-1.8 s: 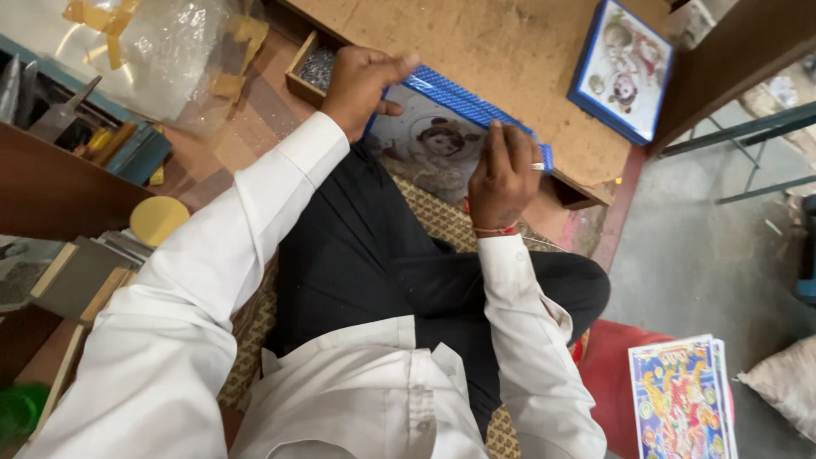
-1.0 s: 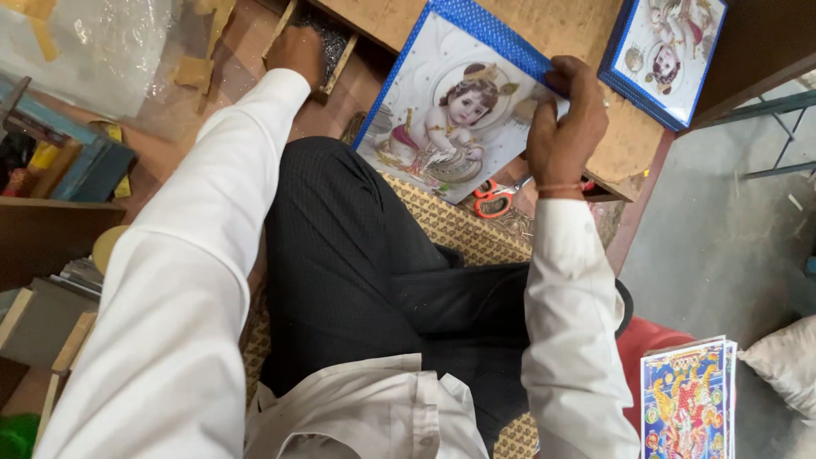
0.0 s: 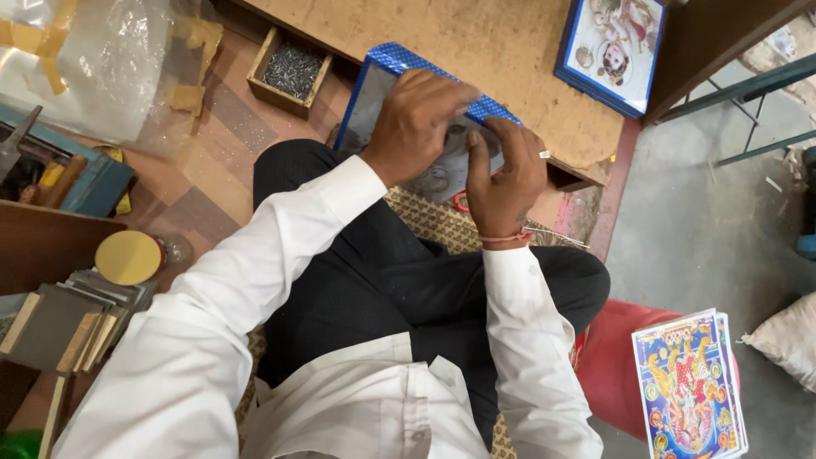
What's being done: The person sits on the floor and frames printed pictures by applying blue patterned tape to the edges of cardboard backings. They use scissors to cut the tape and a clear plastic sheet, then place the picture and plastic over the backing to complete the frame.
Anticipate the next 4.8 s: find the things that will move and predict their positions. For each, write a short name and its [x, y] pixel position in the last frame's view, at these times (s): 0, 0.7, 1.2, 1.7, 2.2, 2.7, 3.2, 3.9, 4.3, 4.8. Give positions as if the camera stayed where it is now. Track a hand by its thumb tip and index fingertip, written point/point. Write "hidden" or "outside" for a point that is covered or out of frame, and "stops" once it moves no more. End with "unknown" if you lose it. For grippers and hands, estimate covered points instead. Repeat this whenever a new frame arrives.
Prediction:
blue-edged baby Krishna picture: [427, 134] [420, 131] [428, 140] [416, 139] [414, 147] [420, 155] [426, 154] [421, 150] stops
left hand: [455, 100]/[470, 94] [456, 115]/[469, 94] [465, 102]/[464, 96] [415, 74]/[393, 65] [393, 83]/[389, 98] [383, 108]/[379, 126] [385, 105]/[381, 124] [392, 104]/[388, 120] stops
right hand: [476, 134]/[486, 122] [477, 119]/[480, 121] [497, 128]/[497, 126] [487, 114]/[489, 117] [486, 145]/[486, 146] [474, 167]/[474, 167] [473, 162]/[472, 161] [479, 144]/[479, 145] [465, 153]/[466, 150] [467, 141]/[470, 139]

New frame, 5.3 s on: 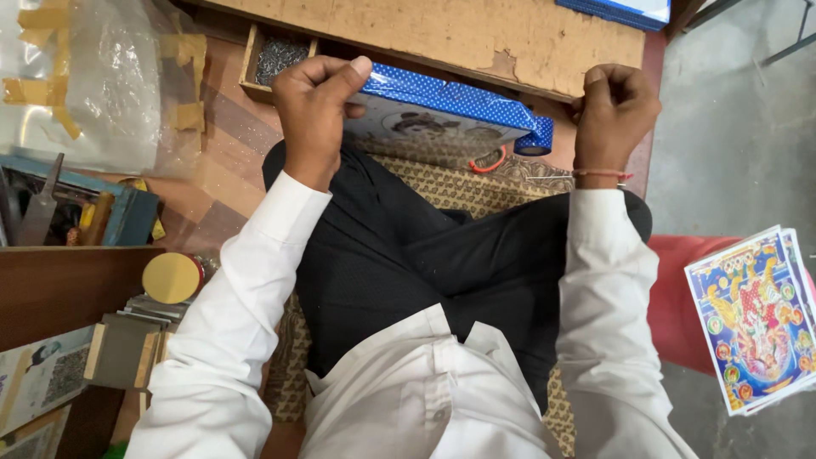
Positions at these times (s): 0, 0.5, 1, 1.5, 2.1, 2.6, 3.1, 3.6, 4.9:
blue-edged baby Krishna picture: [431, 115] [434, 106] [413, 111] [412, 116] [399, 111] [402, 110] [457, 115] [458, 122] [456, 126]
blue patterned tape roll: [535, 138] [539, 124] hidden hidden [529, 117] [538, 108] [538, 143] [537, 148] [534, 151]
left hand: [362, 61]/[363, 76] [367, 64]/[361, 67] [374, 47]/[366, 60] [367, 48]/[351, 70] [363, 41]/[345, 45] [360, 28]/[355, 42] [450, 117]/[441, 80] [482, 91]/[457, 91] [479, 97]/[448, 102]
right hand: [591, 68]/[589, 74] [568, 22]/[560, 18] [409, 70]/[420, 77] [408, 68]/[422, 79] [403, 81]/[388, 65] [404, 91]/[397, 73] [515, 117]/[503, 96] [526, 95]/[523, 113] [521, 108]/[521, 121]

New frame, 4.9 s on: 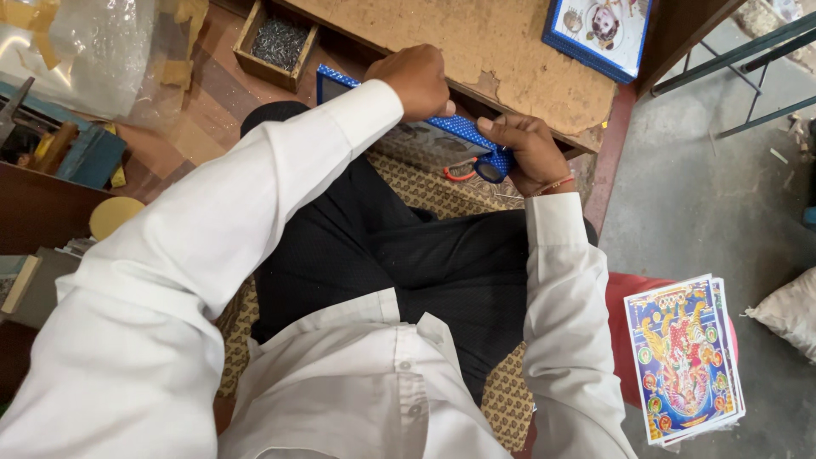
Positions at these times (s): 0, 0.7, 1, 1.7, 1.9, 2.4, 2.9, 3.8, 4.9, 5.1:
blue-edged baby Krishna picture: [427, 131] [417, 132] [410, 123] [401, 108] [402, 108] [407, 110] [410, 112] stops
blue patterned tape roll: [493, 166] hidden hidden hidden [492, 152] [495, 156] [503, 137] [501, 139] stops
left hand: [452, 108]/[423, 107] [450, 85]/[431, 84] [408, 106]/[406, 88] [364, 71]/[357, 47] [361, 65]/[349, 41] [386, 82]/[382, 75] [411, 83]/[431, 56] [406, 89]/[429, 72] [405, 91]/[426, 79] [414, 92]/[424, 63]
right hand: [488, 125]/[486, 138] [445, 137]/[448, 113] [448, 135]/[441, 105] [471, 119]/[475, 107] [476, 117]/[478, 110] [466, 128]/[454, 104] [384, 147]/[399, 148] [357, 177]/[380, 153] [360, 163]/[374, 145] [399, 142]/[408, 133]

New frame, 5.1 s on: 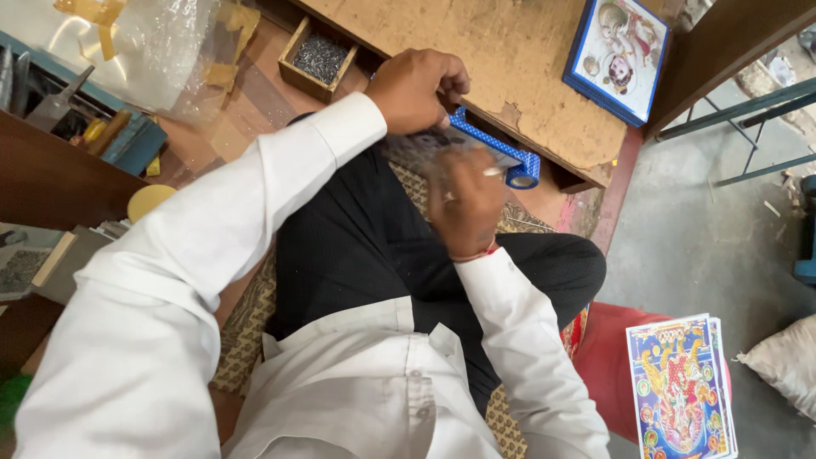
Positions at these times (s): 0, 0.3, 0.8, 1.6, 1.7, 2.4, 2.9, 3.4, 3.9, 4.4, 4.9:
blue-edged baby Krishna picture: [446, 138] [441, 139] [436, 144] [432, 140] [432, 140] [453, 144] [442, 126] [491, 61] [460, 92] stops
blue patterned tape roll: [523, 172] [534, 170] [530, 176] [527, 180] [529, 174] [528, 167] [527, 161] [562, 148] [477, 179] [479, 181] [480, 173]
left hand: [449, 119]/[461, 93] [461, 108]/[466, 99] [461, 115]/[454, 109] [451, 81]/[442, 88] [456, 74]/[462, 67] [450, 112]/[455, 107] [416, 75]/[413, 55] unknown
right hand: [433, 162]/[443, 155] [463, 136]/[483, 122] [458, 138]/[470, 126] [456, 143]/[460, 122] [457, 143]/[458, 122] [482, 135]/[490, 127] [517, 133]/[516, 124] [586, 95]/[577, 102] [504, 141]/[492, 137] [504, 147]/[493, 144] [500, 139]/[490, 136]

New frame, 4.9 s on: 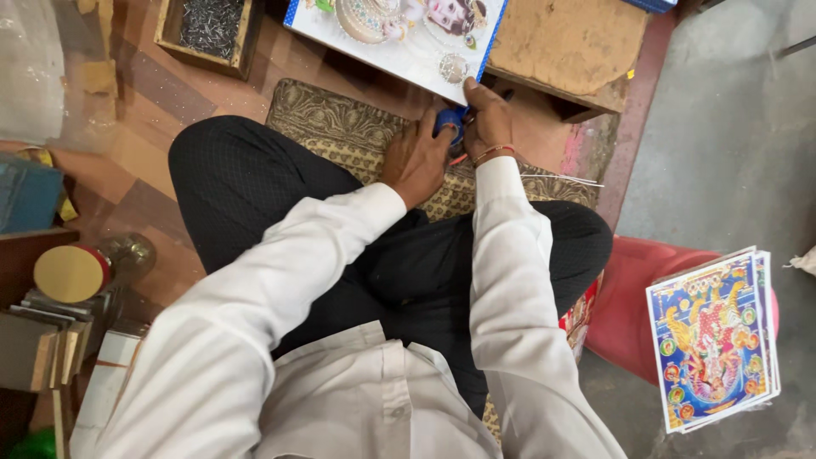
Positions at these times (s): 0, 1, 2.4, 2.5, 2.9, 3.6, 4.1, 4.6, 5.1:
blue-edged baby Krishna picture: [402, 23] [395, 34] [398, 28] [396, 28] [396, 27] [408, 30] outside stops
blue patterned tape roll: [449, 125] hidden hidden hidden hidden hidden [315, 78] [328, 72] [337, 77]
orange-handled scissors: [458, 156] [458, 156] [458, 156] [458, 156] [458, 156] [458, 156] [458, 156] [460, 127] [475, 133]
left hand: [443, 150]/[446, 133] [298, 59]/[272, 26] [304, 29]/[290, 21] [304, 30]/[290, 22] [305, 28]/[291, 18] [317, 44]/[309, 37] [347, 54]/[338, 53] [360, 49]/[358, 43] [373, 54]/[373, 48]
right hand: [469, 73]/[457, 69] [485, 73]/[472, 73] [475, 104]/[480, 101] [475, 104]/[480, 101] [475, 103]/[481, 101] [497, 88]/[505, 76] [399, 50]/[454, 63] [441, 113]/[463, 120] [472, 113]/[467, 113]

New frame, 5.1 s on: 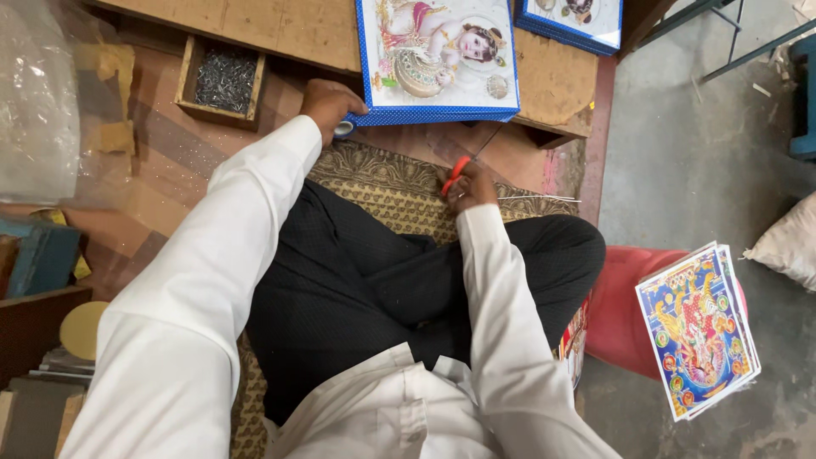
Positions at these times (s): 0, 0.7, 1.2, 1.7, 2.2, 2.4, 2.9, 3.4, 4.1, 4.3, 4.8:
blue-edged baby Krishna picture: [437, 48] [437, 48] [437, 48] [437, 48] [437, 48] [442, 50] [493, 81] [433, 64] [425, 117] [441, 123] [440, 128]
blue patterned tape roll: [344, 125] [343, 123] [344, 124] [337, 121] [291, 56] [268, 23] stops
orange-handled scissors: [467, 164] [376, 180] [375, 175] [374, 177] [397, 202] [404, 209] stops
left hand: [373, 103]/[372, 98] [366, 105]/[360, 104] [364, 106]/[363, 107] [350, 92]/[352, 91] unknown
right hand: [461, 148]/[455, 148] [383, 185]/[366, 193] [377, 180]/[370, 189] [369, 191]/[369, 185] [410, 233]/[411, 215] [422, 191]/[423, 175] [465, 130]/[466, 108] [492, 127]/[494, 107] [486, 128]/[488, 101] [518, 135]/[518, 115] [526, 114]/[523, 122]

